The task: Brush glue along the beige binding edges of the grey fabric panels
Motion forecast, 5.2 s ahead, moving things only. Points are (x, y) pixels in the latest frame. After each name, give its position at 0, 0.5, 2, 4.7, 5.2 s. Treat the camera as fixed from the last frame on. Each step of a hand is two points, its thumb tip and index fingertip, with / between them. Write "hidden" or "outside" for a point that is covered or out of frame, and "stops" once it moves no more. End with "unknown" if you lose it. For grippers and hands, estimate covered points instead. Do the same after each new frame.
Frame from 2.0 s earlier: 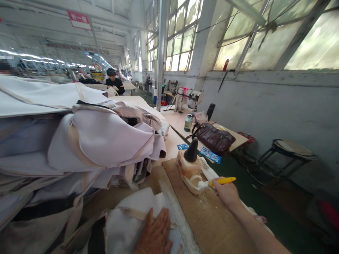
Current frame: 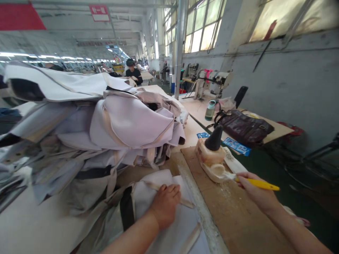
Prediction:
yellow-handled glue brush: (253, 182) (206, 176) (213, 226) (254, 218) (200, 177)
grey fabric panel with beige binding: (154, 215) (149, 214) (153, 240) hidden (147, 205)
right hand: (236, 177)/(234, 176) (195, 176)/(196, 182) (202, 220)/(208, 234) (236, 208)/(231, 211) (191, 174)/(193, 180)

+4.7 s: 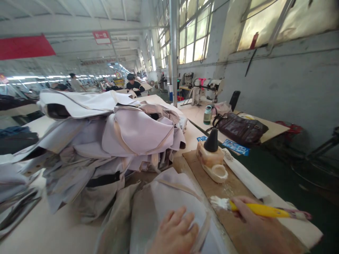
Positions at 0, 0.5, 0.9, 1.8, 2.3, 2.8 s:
yellow-handled glue brush: (252, 208) (202, 177) (205, 183) (192, 167) (208, 190) (216, 202)
grey fabric panel with beige binding: hidden (155, 206) (155, 209) (158, 207) (156, 224) (157, 233)
right hand: (235, 200)/(232, 205) (194, 175)/(196, 180) (196, 184)/(199, 190) (185, 167)/(188, 172) (201, 191)/(204, 198) (209, 205)/(213, 213)

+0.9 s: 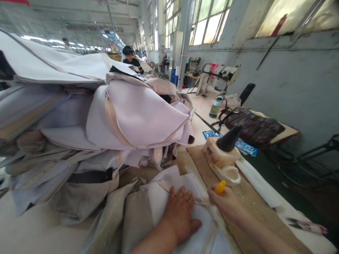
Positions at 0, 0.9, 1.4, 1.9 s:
yellow-handled glue brush: (218, 188) (204, 168) (226, 199) (236, 216)
grey fabric panel with beige binding: (156, 215) (159, 212) (157, 238) (159, 248)
left hand: (205, 223)/(199, 198) (204, 227)/(197, 199) outside/(222, 253) outside/(222, 252)
right hand: (207, 189)/(210, 195) (195, 167)/(197, 173) (216, 200)/(219, 208) (227, 219)/(231, 229)

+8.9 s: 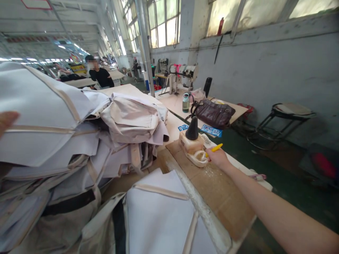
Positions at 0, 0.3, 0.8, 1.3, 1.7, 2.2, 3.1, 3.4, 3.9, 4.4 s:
yellow-handled glue brush: (213, 150) (211, 149) (217, 160) (223, 160) (220, 165) (225, 163) (180, 166) (199, 193) (206, 197) (221, 218)
grey fabric panel with beige binding: (151, 219) (152, 220) (157, 230) (153, 237) (159, 241) (150, 227) (147, 225) (148, 235) (150, 246) (152, 244)
right hand: (207, 151)/(208, 155) (205, 149)/(207, 153) (211, 161)/(210, 159) (216, 159)/(215, 159) (215, 166)/(212, 163) (215, 161)/(216, 163) (174, 167)/(176, 170) (190, 193)/(193, 199) (197, 198)/(199, 204) (209, 214)/(211, 223)

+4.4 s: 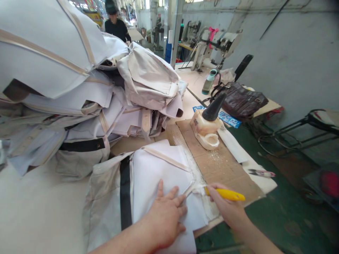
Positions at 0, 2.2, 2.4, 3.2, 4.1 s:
yellow-handled glue brush: (220, 193) hidden (248, 190) (194, 144) (205, 166)
grey fabric panel with beige binding: (148, 194) (166, 185) (159, 180) (150, 169) (155, 187)
left hand: (187, 232)/(192, 212) (166, 150)/(165, 142) (183, 178)/(182, 164) (180, 180)/(179, 165) (181, 179)/(179, 166)

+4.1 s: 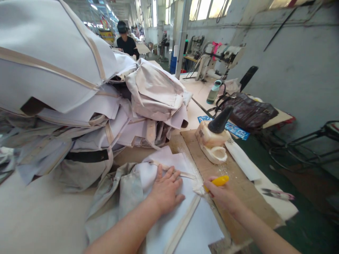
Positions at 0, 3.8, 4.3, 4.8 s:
yellow-handled glue brush: (213, 183) (148, 239) (207, 207) (220, 183)
grey fabric panel with beige binding: (50, 56) (85, 253) (159, 194) (152, 188)
left hand: (187, 196)/(184, 181) (61, 216)/(50, 201) (149, 173)/(154, 158) (193, 199)/(192, 182)
right hand: (207, 185)/(209, 191) (141, 240)/(140, 227) (204, 218)/(200, 206) (212, 177)/(205, 178)

